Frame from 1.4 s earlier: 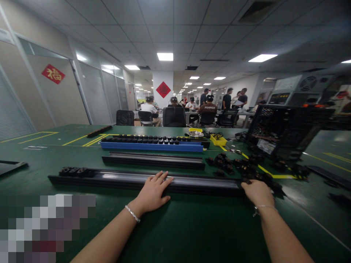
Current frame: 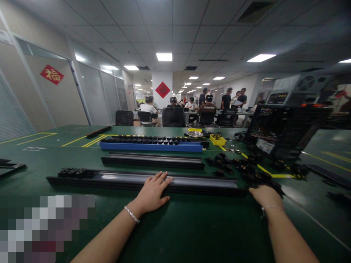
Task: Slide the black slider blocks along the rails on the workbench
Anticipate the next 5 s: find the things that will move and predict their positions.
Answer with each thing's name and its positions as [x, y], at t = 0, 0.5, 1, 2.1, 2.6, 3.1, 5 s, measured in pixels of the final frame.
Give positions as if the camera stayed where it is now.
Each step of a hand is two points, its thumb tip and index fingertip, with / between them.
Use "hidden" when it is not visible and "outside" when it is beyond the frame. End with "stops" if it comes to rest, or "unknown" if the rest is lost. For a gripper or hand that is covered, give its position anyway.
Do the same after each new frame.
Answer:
left hand: [167, 199]/[173, 179] [167, 199]/[173, 179] [167, 199]/[172, 179] [97, 170]/[87, 165] [88, 173]/[87, 166] [89, 172]/[87, 168] [96, 171]/[90, 169]
right hand: [250, 188]/[253, 192] [252, 185]/[256, 184] [257, 186]/[259, 180] [215, 178]/[212, 175] stops

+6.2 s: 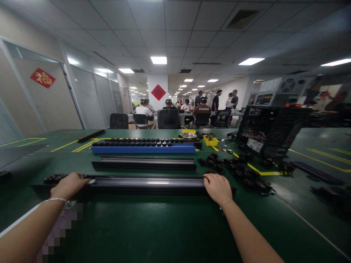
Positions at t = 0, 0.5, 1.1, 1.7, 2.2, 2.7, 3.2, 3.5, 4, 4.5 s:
black slider block: [84, 177] [86, 177] [90, 178] [95, 178] [102, 179] [102, 179] [104, 179] [106, 179] [109, 179] [110, 179]
left hand: [89, 178]/[83, 181] [93, 178]/[80, 182] [96, 179]/[85, 182] [102, 179]/[90, 182] [108, 178]/[96, 182] [109, 178]/[99, 182] [111, 178]/[102, 182] [113, 178]/[105, 182] [116, 179]/[108, 182] [117, 179]/[109, 182]

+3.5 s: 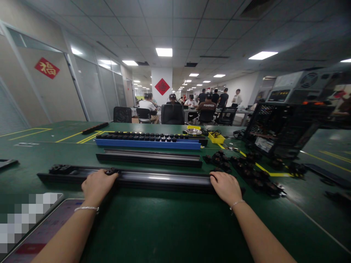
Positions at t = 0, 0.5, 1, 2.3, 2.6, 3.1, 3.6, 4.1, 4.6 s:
black slider block: [110, 172] [113, 172] [115, 172] [124, 173] [125, 173] [128, 173] [130, 174] [133, 174] [136, 174]
left hand: [117, 171]/[109, 175] [120, 172]/[112, 175] [121, 172]/[113, 175] [130, 173]/[121, 176] [131, 172]/[123, 176] [133, 173]/[125, 177] [135, 173]/[128, 176] [137, 174]/[130, 178] [140, 174]/[132, 177]

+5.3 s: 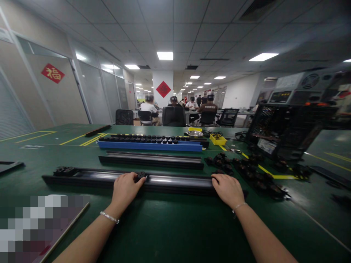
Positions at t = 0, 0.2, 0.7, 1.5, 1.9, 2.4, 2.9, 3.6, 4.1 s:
black slider block: [141, 177] [143, 177] [145, 177] [152, 177] [155, 178] [159, 178] [164, 179] [168, 178] [169, 179]
left hand: [144, 177]/[137, 179] [145, 177]/[139, 179] [147, 178]/[142, 178] [150, 180]/[148, 177] [151, 181]/[151, 178] [154, 184]/[156, 180] [156, 190]/[160, 181] [157, 196]/[164, 182] [158, 199]/[165, 181]

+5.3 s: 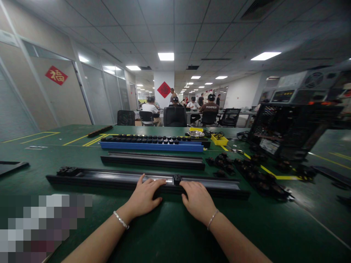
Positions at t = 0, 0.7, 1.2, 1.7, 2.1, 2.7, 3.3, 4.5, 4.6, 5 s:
black slider block: [177, 180] [181, 180] [184, 180] [187, 180] [188, 180] [192, 180] [199, 181] [210, 181] [212, 181] [217, 179]
right hand: [183, 194]/[179, 185] [189, 194]/[183, 186] [192, 193]/[186, 186] [194, 193]/[189, 186] [196, 192]/[191, 187] [199, 191]/[196, 188] [203, 186]/[204, 189] [207, 179]/[213, 187] [209, 179]/[214, 187] [215, 180]/[220, 187]

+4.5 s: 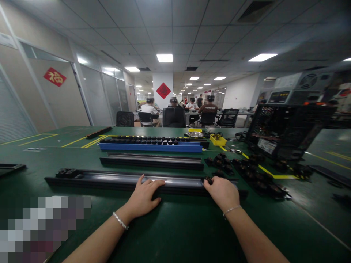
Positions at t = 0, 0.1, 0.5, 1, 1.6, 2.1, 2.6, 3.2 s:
black slider block: [209, 180] [211, 180] [216, 179] [221, 178] [238, 181] [244, 181] [252, 181] hidden
right hand: [206, 179]/[212, 187] [207, 179]/[213, 187] [214, 179]/[218, 186] [220, 181]/[224, 187] [231, 182]/[239, 185] [237, 182]/[246, 186] [245, 183]/[252, 188] unknown

